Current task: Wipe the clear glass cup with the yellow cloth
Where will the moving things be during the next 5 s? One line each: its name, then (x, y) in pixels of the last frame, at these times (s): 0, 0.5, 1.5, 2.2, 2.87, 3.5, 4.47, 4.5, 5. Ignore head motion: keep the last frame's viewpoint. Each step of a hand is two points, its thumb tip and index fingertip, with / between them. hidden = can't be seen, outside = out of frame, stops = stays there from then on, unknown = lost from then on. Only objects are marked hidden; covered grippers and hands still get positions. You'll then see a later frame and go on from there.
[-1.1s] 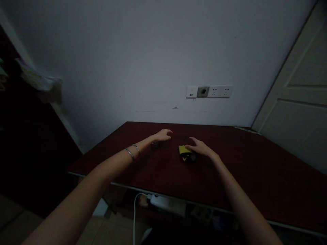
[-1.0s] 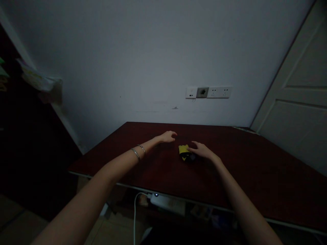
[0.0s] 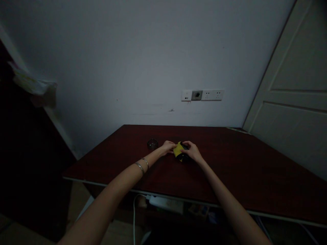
yellow cloth with dark backing: (180, 151) (178, 149) (165, 140) (151, 153) (148, 154) (152, 150) (154, 146) stops
right hand: (181, 150)/(182, 144) (179, 149)/(182, 138) (172, 138)/(166, 140) (164, 153)/(164, 145) (162, 154)/(161, 147) (166, 150)/(164, 144) (161, 139)/(159, 138) (161, 139)/(159, 138) (158, 134)/(156, 137)

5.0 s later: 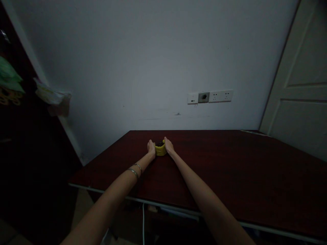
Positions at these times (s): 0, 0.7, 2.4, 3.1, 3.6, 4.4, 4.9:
clear glass cup: (159, 145) (167, 141) (193, 149) stops
yellow cloth with dark backing: (160, 151) (167, 148) (191, 157) (191, 158) (191, 158) (199, 137) (196, 136)
right hand: (166, 138)/(163, 141) (173, 135)/(170, 137) unknown

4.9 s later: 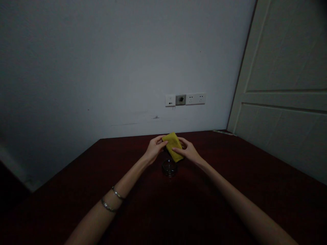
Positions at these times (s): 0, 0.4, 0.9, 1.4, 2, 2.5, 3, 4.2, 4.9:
clear glass cup: (169, 167) (169, 167) (168, 166) (168, 166) (168, 166) (167, 167) (167, 168) (168, 155) (163, 154)
yellow cloth with dark backing: (174, 146) (180, 149) (171, 163) (172, 162) (173, 163) (172, 166) (173, 161) (173, 156) (170, 160)
left hand: (169, 142)/(169, 137) (167, 168)/(165, 150) (171, 180)/(171, 160) (171, 179)/(171, 160) (172, 177)/(171, 162) (171, 177)/(169, 160) (172, 177)/(172, 160) (171, 166)/(168, 148) (168, 165)/(163, 147)
right hand: (174, 149)/(174, 138) (180, 149)/(179, 142) (178, 166)/(169, 165) (178, 166)/(171, 169) (180, 167)/(171, 169) (173, 166)/(173, 167) (176, 158)/(175, 160) (177, 160)/(171, 159) (169, 161)/(167, 163)

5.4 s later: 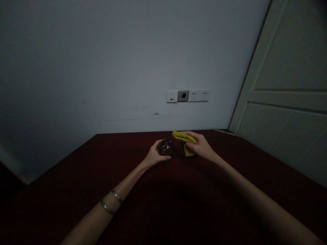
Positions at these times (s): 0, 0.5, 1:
clear glass cup: (165, 148) (163, 151) (165, 159)
yellow cloth with dark backing: (185, 142) (174, 151) (171, 157)
left hand: (170, 158)/(166, 141) (162, 157)/(168, 147) (164, 147)/(171, 155)
right hand: (189, 144)/(179, 134) (183, 158)/(170, 152) (175, 163)/(167, 163)

